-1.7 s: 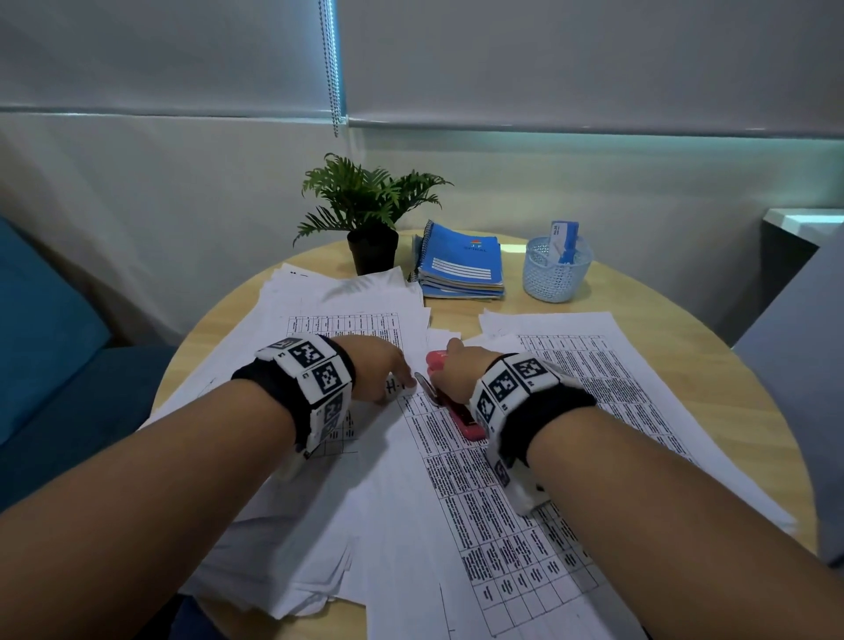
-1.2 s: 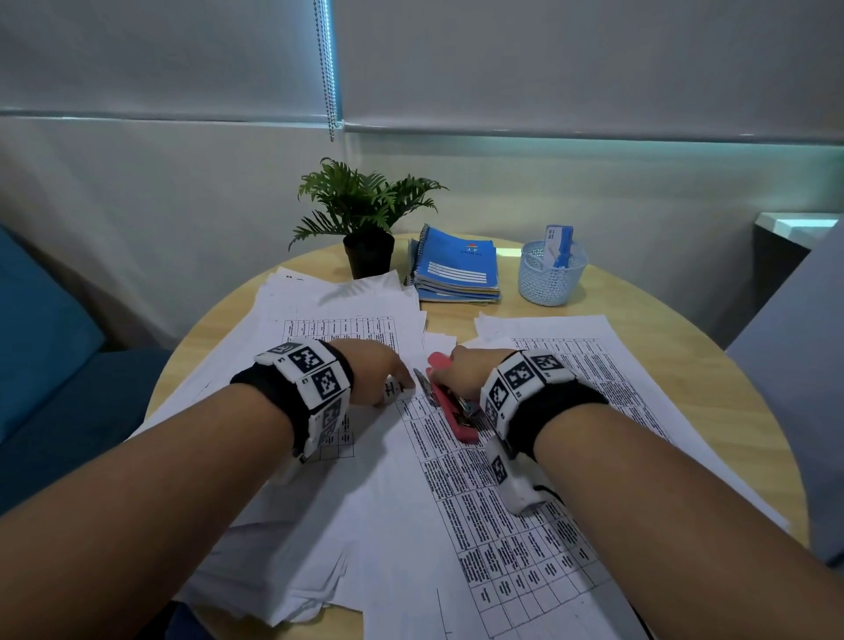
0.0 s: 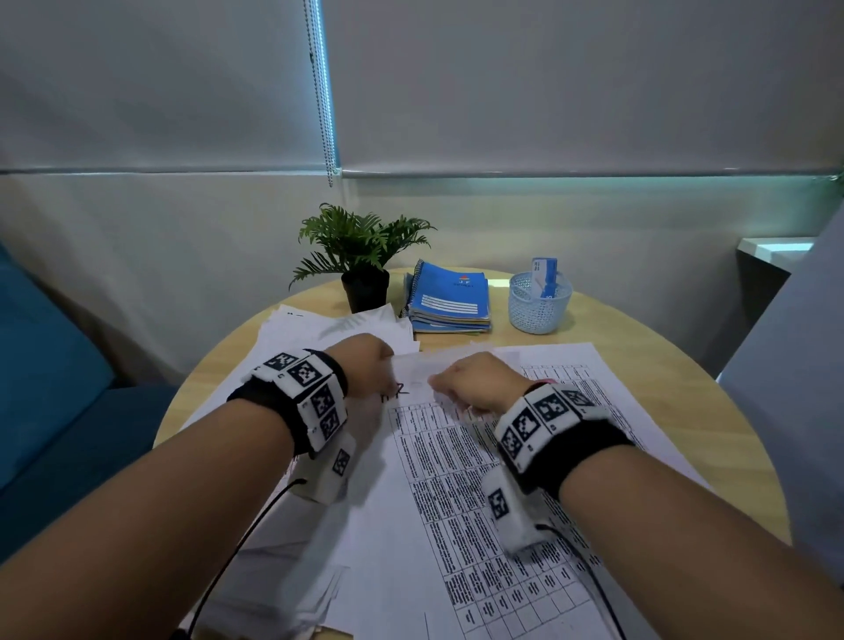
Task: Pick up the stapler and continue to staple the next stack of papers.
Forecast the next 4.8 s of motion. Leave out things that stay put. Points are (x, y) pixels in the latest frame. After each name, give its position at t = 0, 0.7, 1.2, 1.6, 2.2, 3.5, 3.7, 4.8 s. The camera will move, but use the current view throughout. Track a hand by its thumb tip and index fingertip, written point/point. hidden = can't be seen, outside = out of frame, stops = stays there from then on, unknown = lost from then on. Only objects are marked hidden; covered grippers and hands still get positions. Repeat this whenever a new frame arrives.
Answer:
red stapler: (543, 384) (543, 384) (543, 384) (543, 384) (543, 384) (543, 384) (565, 421) (462, 413)
set of printed sheets marked H.R: (475, 501) (449, 484) (453, 492) (464, 500) (441, 491) (474, 501) (488, 507) (488, 515)
left hand: (394, 384)/(387, 380) (405, 357)/(387, 363) (399, 370)/(374, 382) (367, 391)/(370, 363) (360, 401)/(365, 401) (385, 424)/(401, 394) (392, 427)/(414, 399) (411, 420)/(429, 403)
right hand: (430, 379)/(440, 397) (412, 369)/(414, 378) (416, 342)/(416, 350) (495, 352)/(497, 351) (753, 415)/(752, 422) (585, 393)/(593, 395) (547, 416)/(562, 410) (456, 401)/(459, 380)

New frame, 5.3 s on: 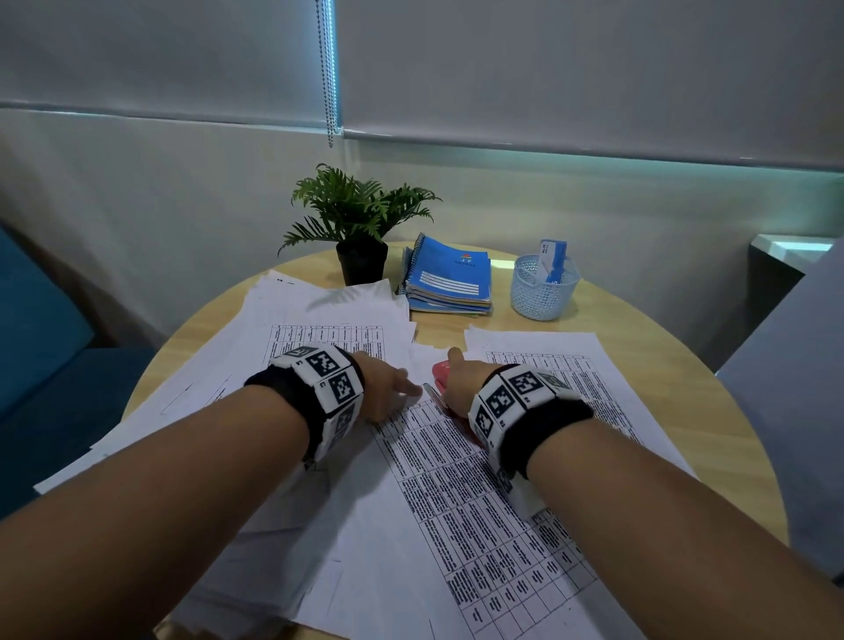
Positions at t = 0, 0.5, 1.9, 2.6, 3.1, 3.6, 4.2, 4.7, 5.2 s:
red stapler: (446, 391) (441, 384) (452, 400) (571, 387) stops
set of printed sheets marked H.R: (477, 508) (475, 505) (475, 508) (465, 455) (452, 449) (452, 448) (462, 461) (454, 471) (422, 465)
left hand: (400, 404)/(423, 386) (394, 405)/(423, 387) (402, 401)/(420, 387) (365, 330)/(371, 320) (376, 342)/(401, 330) (412, 308)/(400, 310) (409, 317)/(388, 341) (385, 381)/(383, 338) (368, 383)/(369, 346)
right hand: (446, 379)/(454, 354) (442, 381)/(447, 367) (459, 403)/(457, 391) (519, 329)/(533, 322) (439, 323)/(446, 340) (438, 321)/(436, 331) (464, 302)/(465, 312) (654, 355)/(650, 350) (841, 472)/(822, 481)

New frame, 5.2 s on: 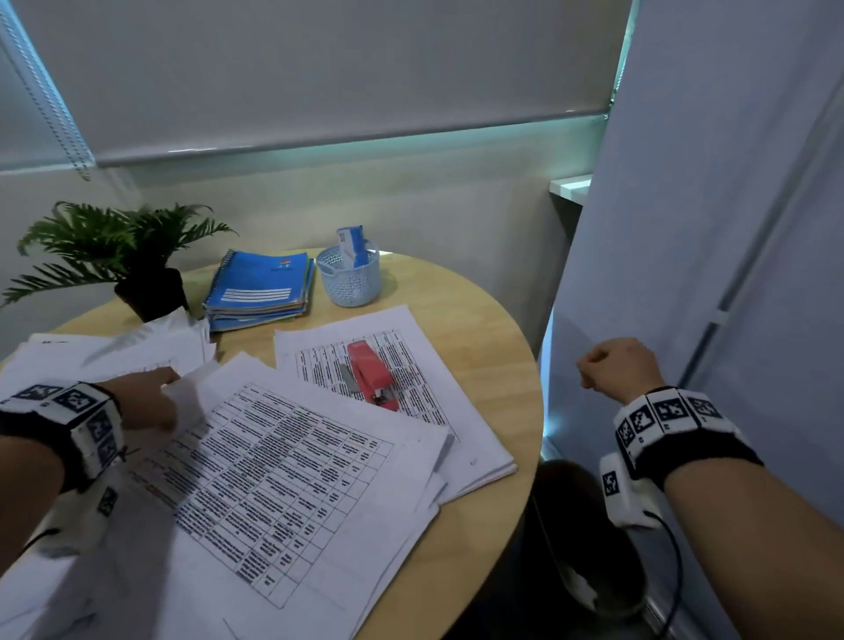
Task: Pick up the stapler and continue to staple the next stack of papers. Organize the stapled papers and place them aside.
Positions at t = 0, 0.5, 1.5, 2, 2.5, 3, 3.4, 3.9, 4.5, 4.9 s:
set of printed sheets marked H.R: (257, 486) (255, 487) (211, 414) (146, 264) (16, 129) (141, 272) (113, 252) (139, 298) (138, 329) (159, 340)
left hand: (163, 424)/(166, 384) (161, 427)/(166, 386) (89, 274)/(99, 234) outside outside (10, 233)/outside (1, 243)/outside outside outside outside
right hand: (590, 367)/(580, 378) (600, 379)/(588, 375) (230, 327)/(262, 302) (210, 182)/(232, 160) (162, 74)/(225, 45) (213, 215)/(241, 199) (218, 217)/(297, 129) (241, 236)/(245, 231) (257, 270)/(274, 263) (286, 288)/(293, 278)

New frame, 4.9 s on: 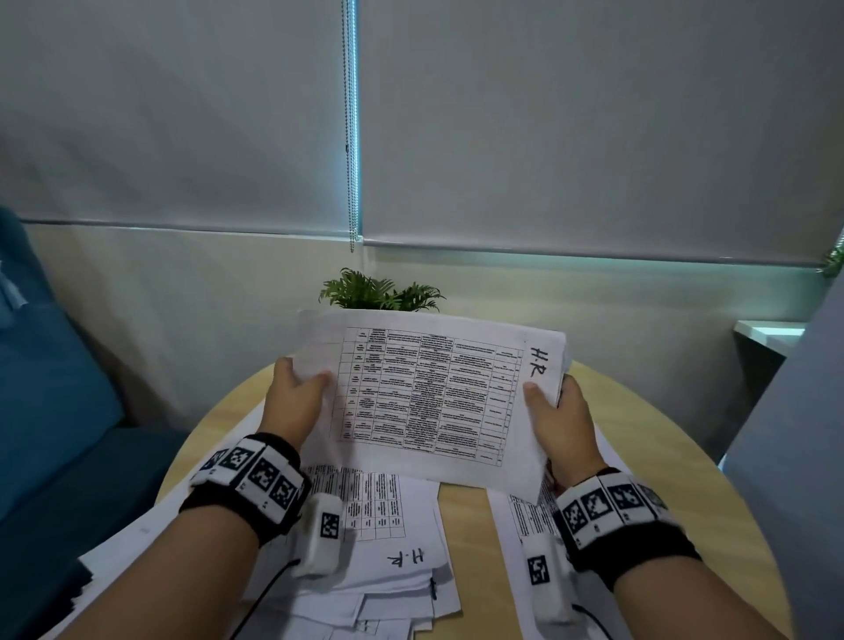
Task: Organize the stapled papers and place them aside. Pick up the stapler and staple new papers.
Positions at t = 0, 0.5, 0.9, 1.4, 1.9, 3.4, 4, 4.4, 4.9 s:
red stapler: (580, 465) (580, 465) (580, 465) (577, 469) (576, 471) (532, 384) (557, 375) (579, 404) (569, 419)
set of printed sheets marked H.R: (426, 397) (427, 400) (424, 413) (428, 462) (431, 473) (433, 463) (433, 466) (430, 407) (462, 412)
left hand: (325, 369)/(312, 361) (325, 373)/(313, 367) (332, 351)/(307, 311) (471, 363)/(473, 357) (458, 382)/(460, 377) (478, 378)/(481, 379) (471, 377)/(477, 372) (412, 289)/(413, 290) (395, 313)/(391, 297)
right hand: (530, 381)/(532, 373) (527, 389)/(526, 380) (519, 387)/(511, 372) (482, 412)/(482, 398) (552, 480)/(574, 464) (522, 339)/(527, 362) (535, 332)/(543, 341) (534, 365)/(553, 360) (525, 369)/(520, 388)

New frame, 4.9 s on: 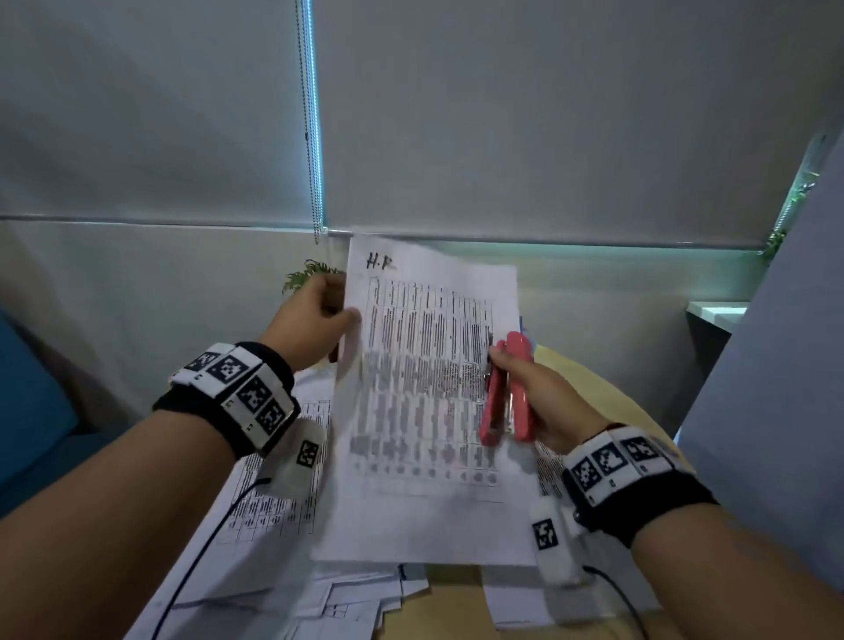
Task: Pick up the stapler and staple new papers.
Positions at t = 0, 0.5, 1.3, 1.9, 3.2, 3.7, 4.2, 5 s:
red stapler: (508, 389) (572, 458) (438, 440) (443, 439) (512, 406) (478, 492) (414, 474) (401, 464)
set of printed sheets marked H.R: (425, 396) (530, 486) (507, 437) stops
set of printed sheets marked H.R: (280, 482) (280, 482) (304, 453) (308, 458) (410, 450) (441, 540) (417, 522) (401, 517)
left hand: (357, 302)/(352, 285) (327, 450)/(321, 431) (304, 413)/(317, 415) (302, 413)/(273, 388) (330, 312)/(341, 276) (358, 452)/(365, 412) (361, 467)/(351, 472) (360, 474)/(370, 463)
right hand: (485, 352)/(482, 371) (535, 425)/(562, 451) (409, 429)/(439, 431) (414, 429)/(438, 448) (476, 365)/(480, 384) (416, 466)/(462, 488) (399, 446)/(414, 453) (398, 449)/(405, 428)

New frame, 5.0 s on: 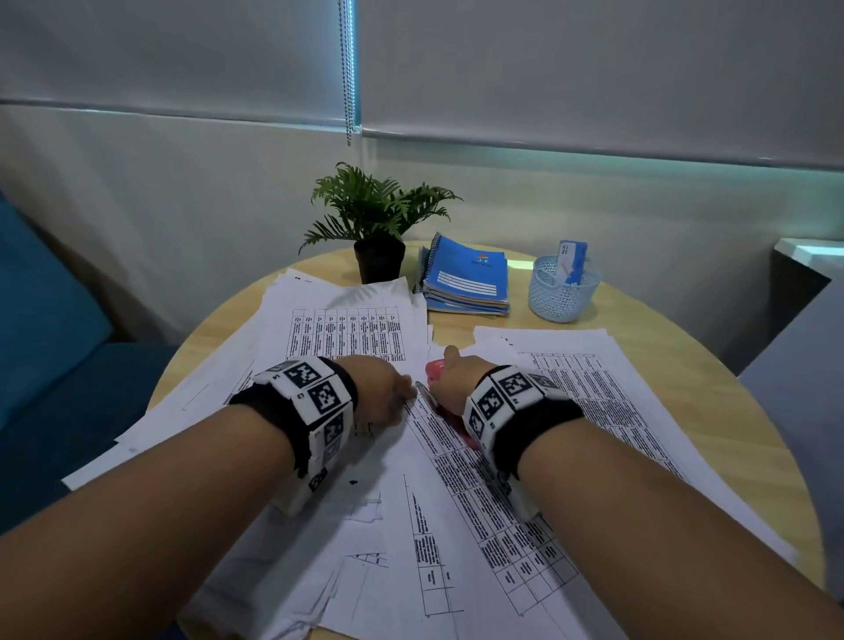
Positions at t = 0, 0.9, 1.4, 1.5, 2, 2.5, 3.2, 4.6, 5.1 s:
red stapler: (448, 402) (454, 402) (533, 415) (563, 416) (576, 409) (590, 402) stops
set of printed sheets marked H.R: (488, 495) (488, 492) (509, 483) (508, 479) (511, 485) (495, 480) (493, 481) (481, 477) (477, 473)
left hand: (400, 408)/(409, 396) (401, 406)/(418, 388) (411, 391)/(404, 359) (406, 385)/(391, 351) (405, 390)/(388, 364) (405, 357)/(414, 355) (422, 351)/(420, 326) (430, 407)/(421, 388) (428, 428)/(421, 390)
right hand: (440, 384)/(447, 362) (457, 389)/(464, 390) (502, 391)/(527, 390) (533, 394)/(559, 388) (485, 360)/(497, 360) (438, 385)/(444, 390) (443, 374)/(438, 381) (820, 439)/(809, 448) (840, 517)/(832, 498)

